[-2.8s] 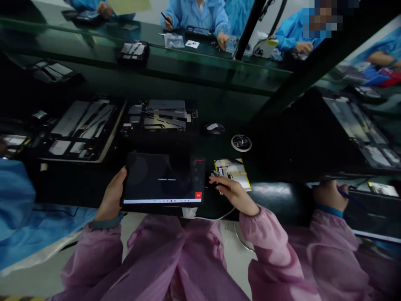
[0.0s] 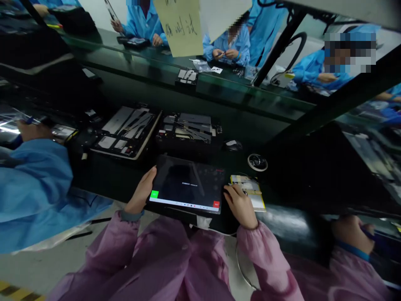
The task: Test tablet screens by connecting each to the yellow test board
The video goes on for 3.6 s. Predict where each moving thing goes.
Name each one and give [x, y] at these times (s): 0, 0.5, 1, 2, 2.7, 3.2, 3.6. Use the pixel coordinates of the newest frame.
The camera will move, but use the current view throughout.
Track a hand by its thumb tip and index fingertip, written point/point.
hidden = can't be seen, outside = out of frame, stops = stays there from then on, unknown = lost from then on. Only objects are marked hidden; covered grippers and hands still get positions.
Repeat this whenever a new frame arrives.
white cable: [222, 234] [227, 235] [228, 233] [228, 233] [228, 235] [235, 234] [235, 234]
left hand: [154, 168]/[157, 167] [161, 184]/[157, 156] [158, 190]/[161, 160] [175, 183]/[162, 154] [158, 165]/[160, 162] [157, 163]/[160, 161] [149, 159]/[165, 161]
right hand: [227, 193]/[222, 188] [226, 190]/[223, 187] [227, 189]/[224, 186] [226, 190]/[224, 187] [233, 191]/[232, 189] [189, 165]/[188, 160] [168, 164]/[164, 167]

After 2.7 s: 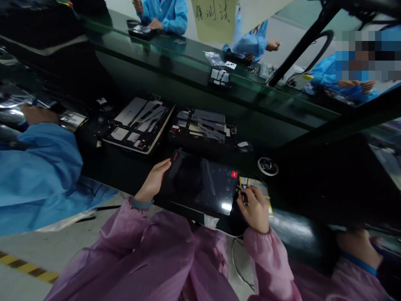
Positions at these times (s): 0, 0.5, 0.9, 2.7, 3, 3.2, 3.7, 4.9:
black tablet screen assembly: [200, 185] [198, 178] [199, 180] [188, 183] hidden hidden hidden [191, 184]
white cable: [234, 237] [241, 236] [241, 236] [241, 236] [241, 236] [241, 236] [248, 233] [240, 234]
left hand: [170, 162]/[171, 159] [169, 160]/[170, 158] [162, 155]/[176, 158] [170, 162]/[174, 164] unknown
right hand: [243, 195]/[242, 192] [204, 165]/[202, 160] [183, 163]/[178, 165] [255, 193]/[255, 188] [256, 193]/[255, 188] [256, 193]/[255, 188] [266, 208]/[260, 198] [256, 225]/[251, 223]

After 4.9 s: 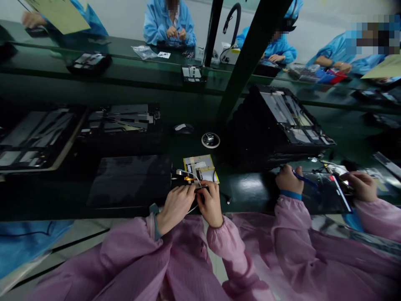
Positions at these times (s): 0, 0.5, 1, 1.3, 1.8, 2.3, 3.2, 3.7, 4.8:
black tablet screen assembly: [132, 181] [132, 181] [132, 181] [132, 181] [132, 181] [140, 178] [131, 186] [129, 188] [152, 95]
left hand: [191, 193]/[194, 191] [190, 197]/[193, 196] [184, 178]/[183, 177] [181, 173]/[182, 172] [180, 173]/[182, 171] [102, 179]/[105, 172] [86, 196]/[97, 187] [91, 186]/[94, 176] [95, 133]/[112, 138]
right hand: [200, 194]/[196, 193] [199, 195]/[193, 194] [202, 181]/[196, 178] [191, 172]/[190, 172] [193, 169]/[190, 169] [168, 170]/[168, 165] [173, 189]/[164, 183] [170, 190]/[169, 181] [165, 82]/[170, 83]

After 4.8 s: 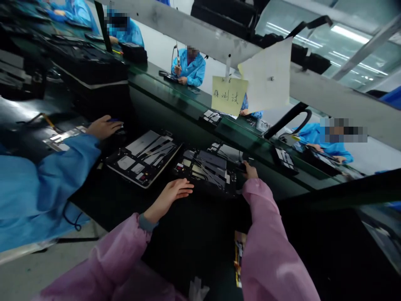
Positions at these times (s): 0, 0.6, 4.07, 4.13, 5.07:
black tablet screen assembly: [227, 154] hidden [222, 162] stops
black tablet screen assembly: [206, 170] [211, 170] [179, 241] [178, 240] [178, 231]
left hand: [187, 177]/[190, 182] [184, 179]/[191, 190] unknown
right hand: [246, 154]/[247, 153] [240, 186]/[240, 178] [225, 261]/[220, 246] [226, 261]/[221, 246] [246, 267]/[238, 260]

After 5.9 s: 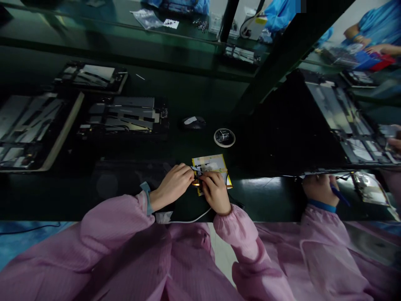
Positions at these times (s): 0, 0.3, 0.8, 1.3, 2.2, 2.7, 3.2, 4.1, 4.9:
left hand: [193, 178]/[192, 180] [193, 177]/[192, 181] [193, 178]/[192, 180] [197, 192]/[197, 187] [201, 197]/[202, 200] [203, 193]/[199, 194] [203, 192]/[200, 193] [203, 192]/[199, 197] [197, 195]/[200, 197]
right hand: [205, 182]/[198, 178] [205, 183]/[198, 179] [200, 184]/[195, 180] [241, 191]/[237, 182] [212, 194]/[209, 194] [208, 192]/[202, 194] [209, 193]/[202, 193] [207, 194]/[203, 195] [217, 170]/[212, 165]

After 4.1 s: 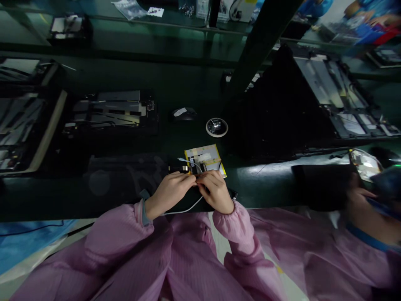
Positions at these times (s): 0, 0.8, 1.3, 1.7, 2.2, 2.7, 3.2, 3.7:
black tablet screen assembly: [125, 179] [125, 179] [125, 179] [132, 179] [125, 178] [130, 176] [136, 175] [137, 175]
left hand: [195, 182]/[192, 187] [190, 185]/[193, 188] [163, 193]/[162, 177] [82, 190]/[82, 177] [49, 185]/[63, 172] [69, 166]/[94, 166] [63, 165]/[95, 164] [75, 167]/[95, 163]
right hand: [199, 183]/[196, 185] [209, 159]/[204, 155] [206, 157]/[202, 153] [166, 199]/[154, 189] [147, 183]/[140, 170] [148, 180]/[141, 167] [69, 149]/[72, 154] [180, 201]/[177, 203]

